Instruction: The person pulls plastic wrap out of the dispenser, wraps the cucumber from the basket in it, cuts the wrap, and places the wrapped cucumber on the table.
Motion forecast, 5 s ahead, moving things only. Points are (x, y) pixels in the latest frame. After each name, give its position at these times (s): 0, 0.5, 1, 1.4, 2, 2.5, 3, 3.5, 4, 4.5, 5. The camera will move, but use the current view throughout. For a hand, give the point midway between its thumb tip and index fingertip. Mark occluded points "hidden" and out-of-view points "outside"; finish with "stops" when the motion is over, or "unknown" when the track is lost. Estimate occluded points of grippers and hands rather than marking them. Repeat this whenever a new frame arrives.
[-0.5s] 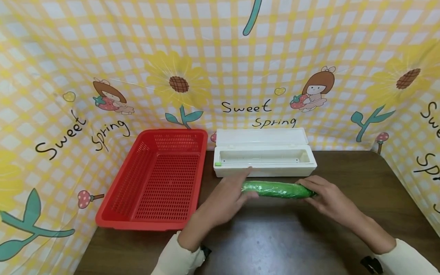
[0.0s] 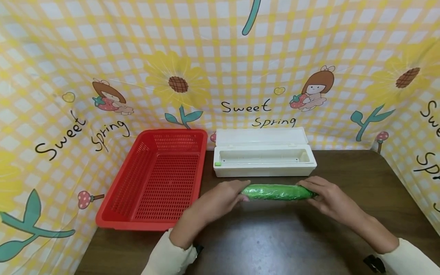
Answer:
plastic-wrapped green cucumber: (276, 192) (281, 199) (276, 195) (269, 198) (272, 198) (271, 204) (265, 200) (263, 194) stops
left hand: (243, 190) (239, 194) (246, 190) (240, 198) (231, 187) (239, 198) (232, 197) (230, 193) (233, 189) (234, 187) (236, 185)
right hand: (294, 192) (291, 201) (291, 193) (287, 192) (284, 201) (280, 208) (277, 200) (279, 194) (278, 188) stops

